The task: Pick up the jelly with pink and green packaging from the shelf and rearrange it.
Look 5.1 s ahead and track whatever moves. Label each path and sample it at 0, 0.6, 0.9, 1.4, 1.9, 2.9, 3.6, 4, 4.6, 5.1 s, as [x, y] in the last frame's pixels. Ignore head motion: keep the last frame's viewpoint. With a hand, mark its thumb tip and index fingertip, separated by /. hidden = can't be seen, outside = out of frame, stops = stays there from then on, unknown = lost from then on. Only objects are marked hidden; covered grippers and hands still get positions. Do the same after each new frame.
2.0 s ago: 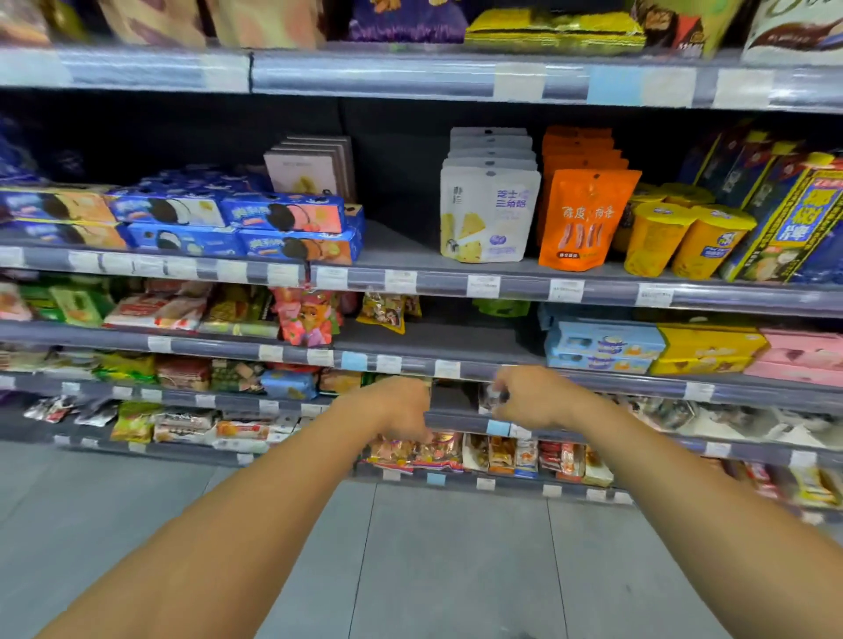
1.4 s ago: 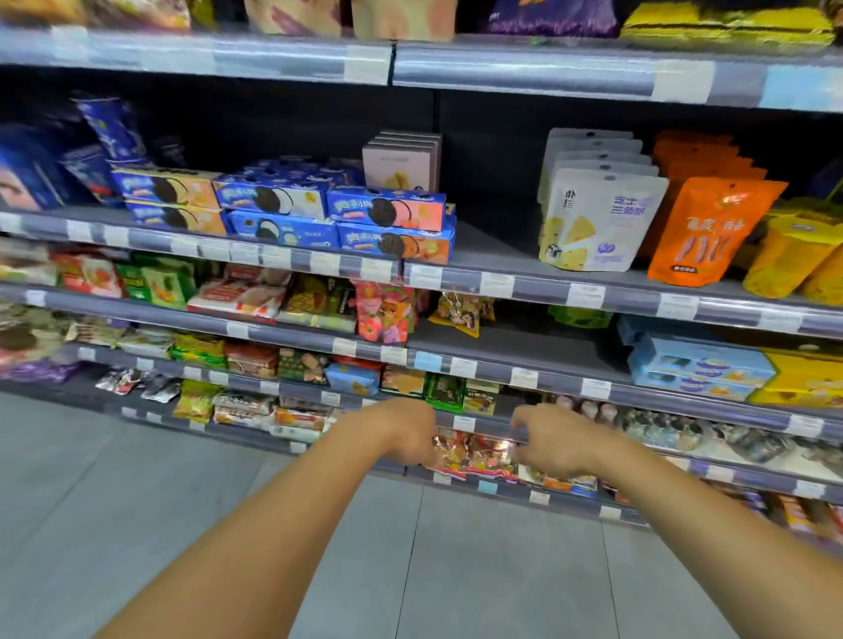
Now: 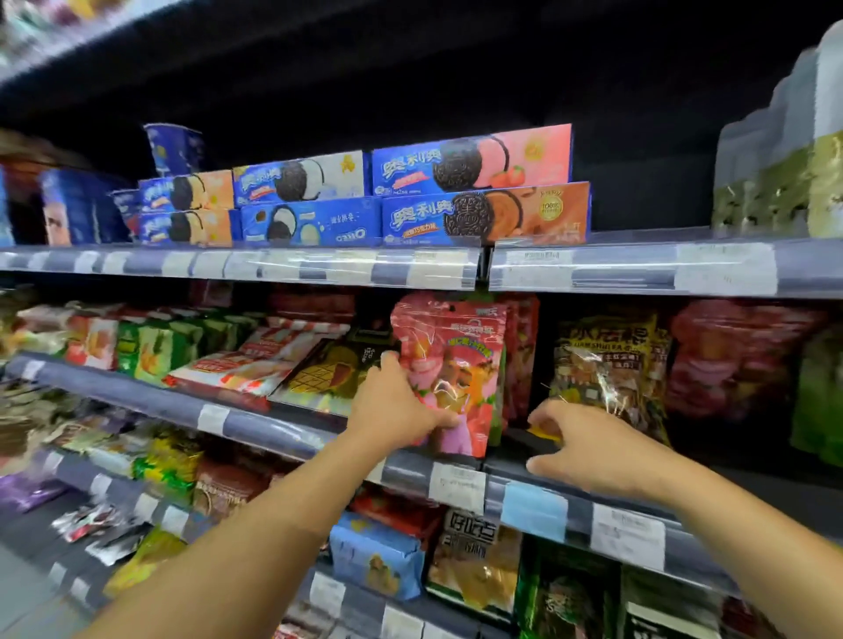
pink jelly pouch with cartoon fox: [450, 375] [425, 372] [367, 369] [336, 387] [458, 405] [697, 414] [699, 402] [734, 384] [732, 386] [756, 388]
green plum jelly pouch: [499, 389] [499, 389] [462, 372] [448, 367] [630, 423] outside outside outside outside outside
left hand: [465, 419]/[398, 363] [442, 420]/[409, 394] [378, 405]/[369, 384] [341, 427]/[347, 398] [459, 448]/[450, 411] [728, 457]/[700, 422] [741, 446]/[710, 411] [771, 429]/[730, 397] [746, 429]/[707, 397] [767, 469]/[715, 425]
right hand: [520, 458]/[521, 411] [500, 415]/[525, 394] [478, 396]/[497, 387] [474, 394]/[478, 399] [648, 442]/[648, 426] outside outside outside outside outside

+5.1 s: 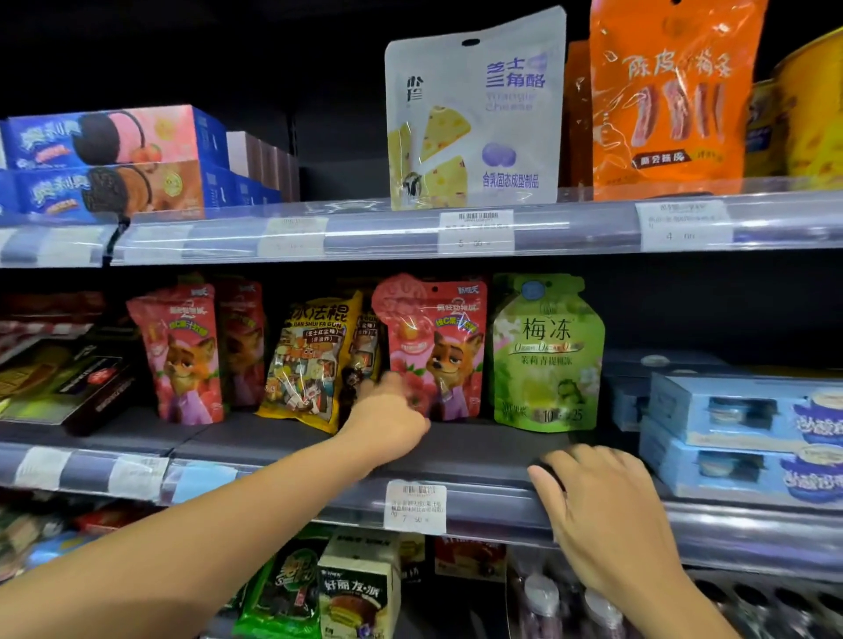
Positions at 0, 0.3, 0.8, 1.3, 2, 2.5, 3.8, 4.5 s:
pink jelly pouch with cartoon fox: [180, 354] [180, 354] [180, 354] [180, 354] [177, 355] [189, 355] [41, 366] [179, 391]
green plum jelly pouch: hidden hidden hidden hidden hidden hidden [252, 340] [357, 440]
left hand: [424, 413]/[402, 382] [482, 431]/[461, 405] [476, 426]/[451, 405] [462, 434]/[452, 397] [168, 357]/[107, 330] [204, 364]/[156, 340] [49, 405]/[48, 380] [173, 434]/[185, 405]
right hand: [536, 458]/[537, 474] [542, 464]/[531, 469] [543, 463]/[529, 468] [521, 453]/[522, 454] [249, 436]/[257, 412] [230, 421]/[248, 401] [215, 345]/[244, 349] [328, 439]/[324, 437]

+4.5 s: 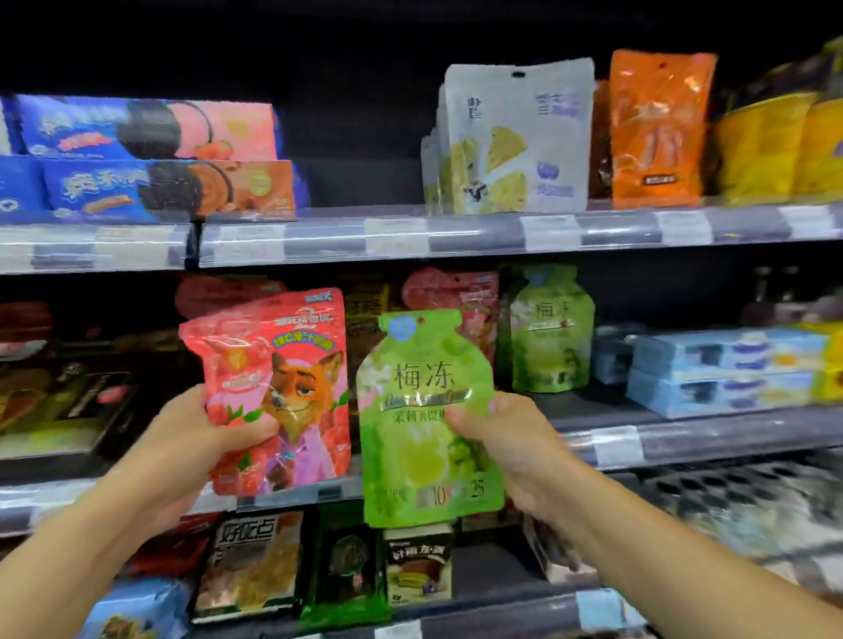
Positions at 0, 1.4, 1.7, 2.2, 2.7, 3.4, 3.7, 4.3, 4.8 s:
pink jelly pouch with cartoon fox: [274, 391] [421, 347] [445, 337] [466, 340] [462, 340] [477, 339] stops
green plum jelly pouch: [428, 419] [577, 337] [563, 339] stops
pink jelly pouch with cartoon fox: [230, 295] [230, 295] [230, 295] [230, 295] [230, 295] [261, 343] [254, 343] [254, 344] [246, 344]
left hand: [271, 435]/[272, 407] [434, 381]/[427, 356] [459, 366]/[437, 345] [469, 377]/[460, 345] [472, 382]/[455, 361] [288, 367]/[255, 364] [268, 364]/[230, 355] [259, 367]/[218, 358] [256, 378]/[240, 360]
right hand: [443, 414]/[438, 413] [595, 374]/[627, 337] [585, 438]/[585, 428] [589, 436]/[581, 429] [589, 439]/[584, 432] [557, 441]/[567, 437] [364, 406]/[373, 374] [259, 410]/[284, 370] [264, 407]/[286, 365]

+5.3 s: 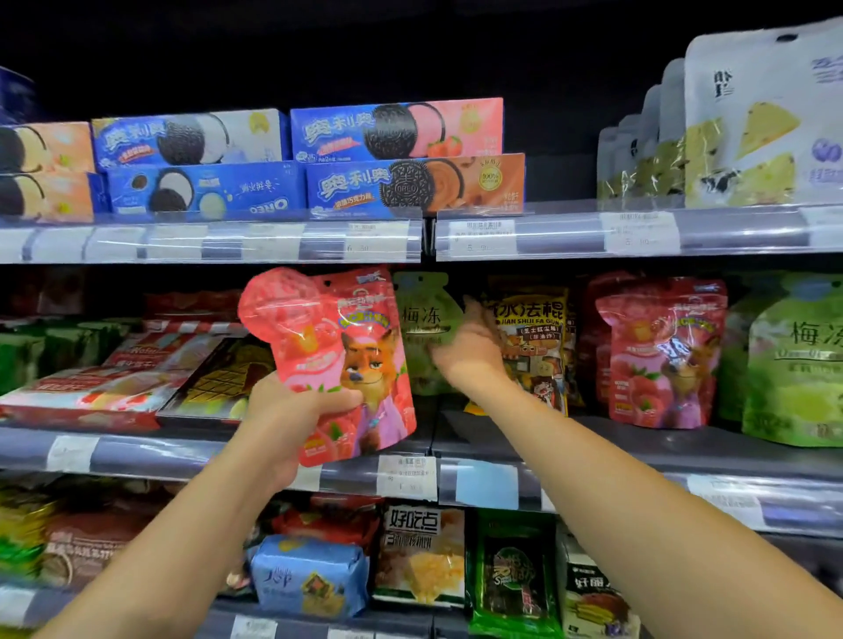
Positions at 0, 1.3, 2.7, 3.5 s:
pink jelly pouch with cartoon fox: [336, 365] [272, 388] [593, 361] [641, 349]
green plum jelly pouch: [427, 332] [410, 339] [839, 370] outside
left hand: [359, 405]/[348, 379] [303, 423]/[292, 392] [642, 407]/[636, 385] [674, 389]/[654, 364]
right hand: [430, 345]/[466, 297] [410, 349]/[433, 348] outside outside

